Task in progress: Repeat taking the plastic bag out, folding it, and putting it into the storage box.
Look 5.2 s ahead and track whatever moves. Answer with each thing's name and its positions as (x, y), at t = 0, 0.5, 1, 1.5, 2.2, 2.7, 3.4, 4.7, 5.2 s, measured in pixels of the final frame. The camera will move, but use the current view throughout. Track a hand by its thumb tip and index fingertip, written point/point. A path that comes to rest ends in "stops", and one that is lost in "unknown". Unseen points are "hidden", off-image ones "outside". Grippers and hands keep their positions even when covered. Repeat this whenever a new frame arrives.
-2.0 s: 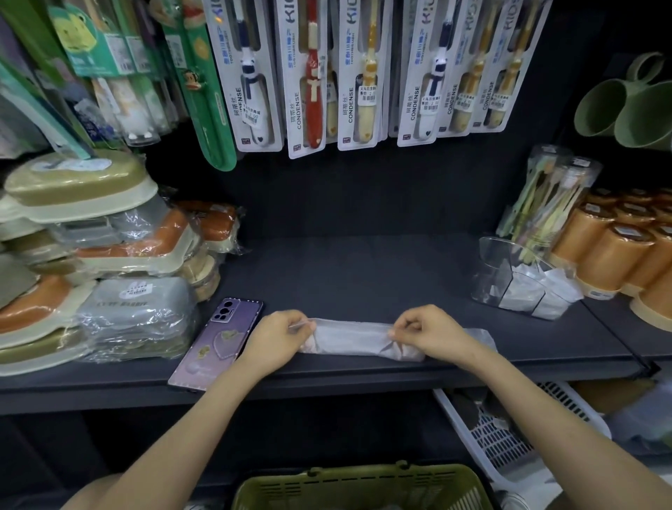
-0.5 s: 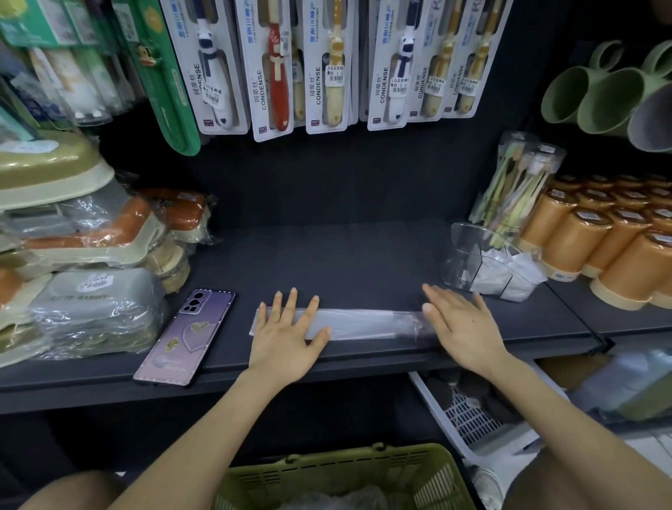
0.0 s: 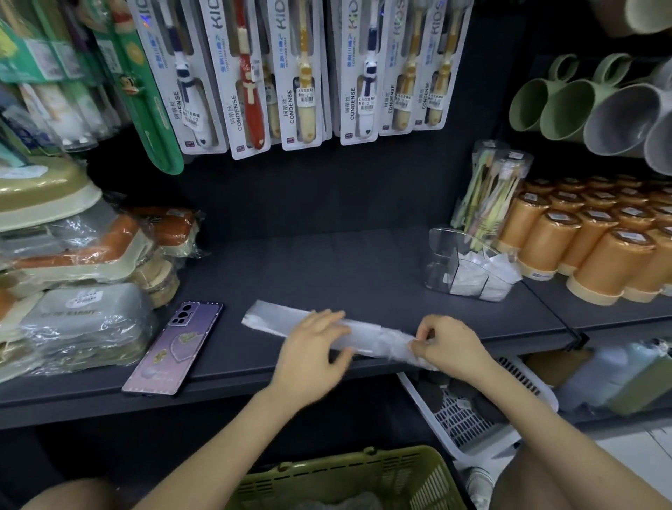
translucent plastic bag: (344, 333) (336, 323) (312, 308) (318, 313) (315, 328) (339, 337) (345, 331) (342, 334) (338, 331)
left hand: (353, 345)/(349, 329) (349, 322)/(359, 318) (321, 312)/(319, 292) (322, 317)/(309, 289) (276, 290)/(272, 274) (330, 319)/(333, 296) (331, 318)/(333, 295) (316, 320)/(317, 296) (351, 322)/(347, 322)
right hand: (413, 344)/(421, 346) (390, 268)/(382, 274) (333, 308)/(331, 316) (337, 316)/(341, 324) (339, 327)/(340, 333) (355, 329)/(355, 331) (358, 340)/(359, 311) (377, 327)/(380, 340) (378, 294)/(378, 290)

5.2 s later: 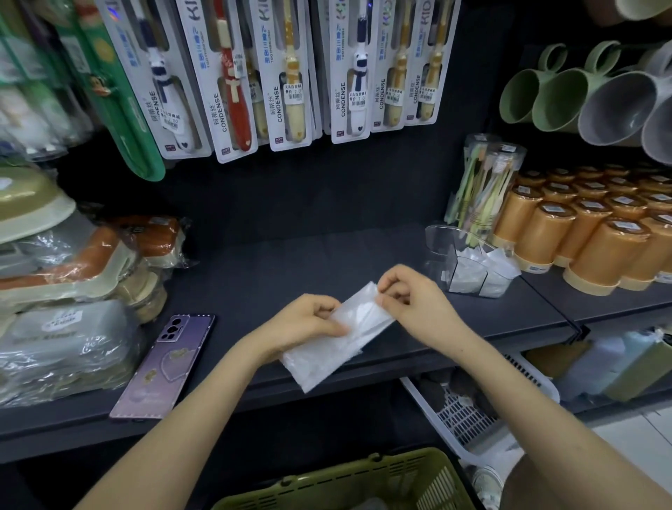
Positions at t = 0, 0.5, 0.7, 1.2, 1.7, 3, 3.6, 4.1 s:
translucent plastic bag: (338, 339) (348, 331) (350, 333) (362, 335) (392, 323) (442, 263) (441, 287) (432, 293)
clear divided storage box: (470, 264) (470, 264) (470, 264) (470, 264) (470, 264) (468, 273) (467, 288) (474, 294)
left hand: (351, 329)/(347, 328) (356, 322)/(358, 316) (341, 324)/(349, 320) (348, 309)/(366, 322) (386, 324)/(386, 310) (445, 296)/(428, 233) (447, 321)/(428, 248) (455, 319)/(431, 251)
right hand: (378, 298)/(379, 293) (352, 317)/(350, 326) (353, 322)/(352, 327) (376, 318)/(373, 311) (423, 299)/(406, 280) (445, 244)/(447, 244) (451, 267)/(458, 256) (432, 320)/(452, 300)

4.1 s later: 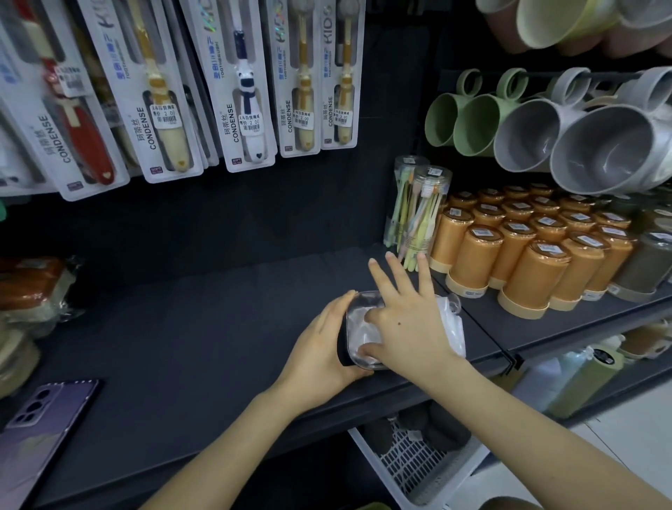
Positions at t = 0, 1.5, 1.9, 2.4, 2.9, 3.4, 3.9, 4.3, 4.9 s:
translucent plastic bag: hidden hidden hidden outside outside outside outside outside (180, 376)
clear divided storage box: (404, 331) (391, 319) stops
left hand: (382, 364)/(355, 287) (361, 338)/(341, 274) (244, 457)/(229, 418) outside/(164, 466) outside/(168, 466) outside outside (77, 361)/(84, 420) (263, 456)/(235, 358)
right hand: (362, 363)/(384, 339) (414, 362)/(423, 357) outside outside outside (288, 495)/outside (260, 363)/(265, 389) (243, 346)/(267, 369) (251, 289)/(252, 301)

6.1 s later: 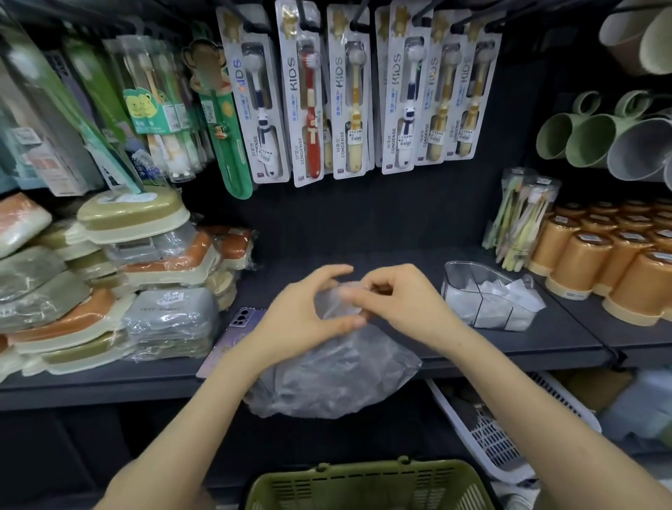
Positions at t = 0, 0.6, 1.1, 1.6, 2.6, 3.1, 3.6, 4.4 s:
translucent plastic bag: (334, 363) (326, 342) (343, 344) (330, 303) (304, 310) (308, 305) (336, 314) (350, 306)
left hand: (369, 320)/(358, 275) (313, 279)/(286, 308) (275, 251)/(270, 250) (313, 243)/(320, 246) (250, 243)/(256, 246) (249, 243)/(253, 240) (287, 260)/(293, 268) (317, 303)/(312, 330)
right hand: (338, 289)/(353, 311) (388, 308)/(386, 314) (402, 280)/(404, 291) (390, 317)/(390, 302) (416, 297)/(406, 293) (407, 292)/(409, 280) (438, 269)/(434, 261) (381, 332)/(388, 337)

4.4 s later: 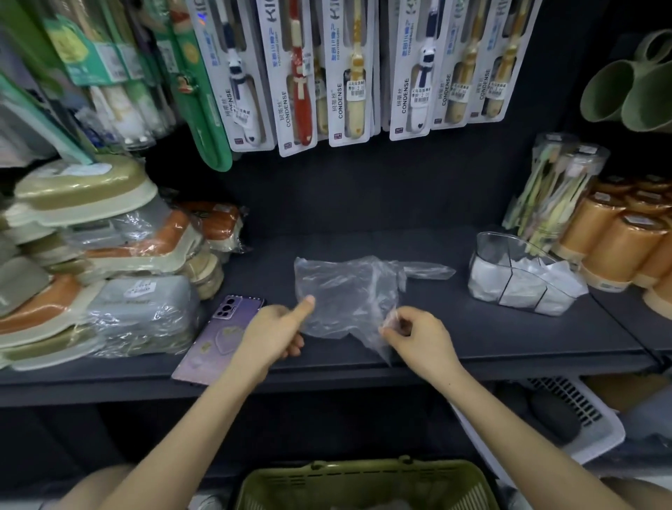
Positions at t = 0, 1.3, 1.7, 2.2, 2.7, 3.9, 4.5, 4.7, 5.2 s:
translucent plastic bag: (349, 300) (360, 301) (359, 304) (365, 307) (353, 307) (346, 318) (344, 331) (345, 333) (353, 333)
left hand: (309, 297)/(304, 327) (272, 324)/(277, 330) (274, 330)/(280, 318) (321, 332)/(312, 316) (307, 311)/(303, 301) (299, 253)/(299, 254) (291, 257)/(290, 257) (290, 257)/(291, 258) (321, 280)/(314, 269)
right hand: (384, 329)/(392, 335) (476, 346)/(474, 325) (478, 337)/(479, 332) (384, 331)/(386, 315) (389, 302)/(394, 294) (382, 259)/(382, 262) (407, 262)/(407, 266) (408, 258)/(406, 257) (412, 255)/(409, 246)

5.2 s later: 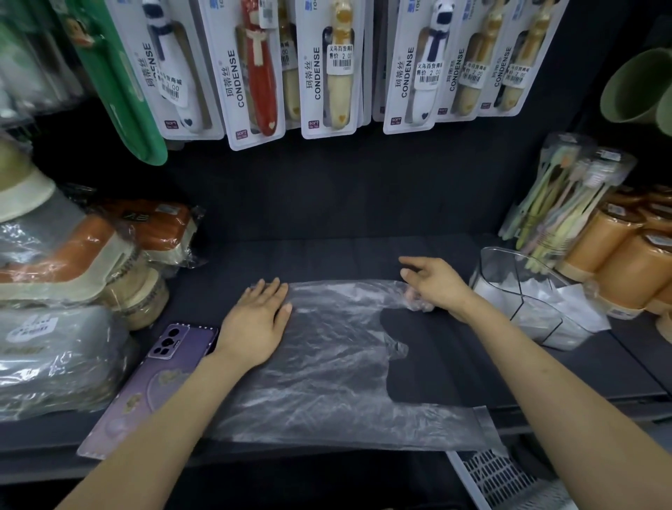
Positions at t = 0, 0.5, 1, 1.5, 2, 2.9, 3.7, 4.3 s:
translucent plastic bag: (331, 366) (321, 362) (326, 362) (330, 362) (334, 377) (339, 348) (358, 348) (346, 357)
left hand: (292, 304)/(285, 284) (287, 297)/(287, 271) (277, 291)/(269, 267) (290, 405)/(297, 334) (255, 419)/(276, 404) (258, 337)/(242, 308) (315, 367)/(309, 309) (328, 375)/(313, 312)
right hand: (402, 271)/(397, 259) (316, 291)/(317, 275) (374, 286)/(382, 266) (372, 384)/(375, 339) (366, 424)/(365, 430) (358, 319)/(363, 329) (418, 311)/(415, 297) (373, 360)/(371, 307)

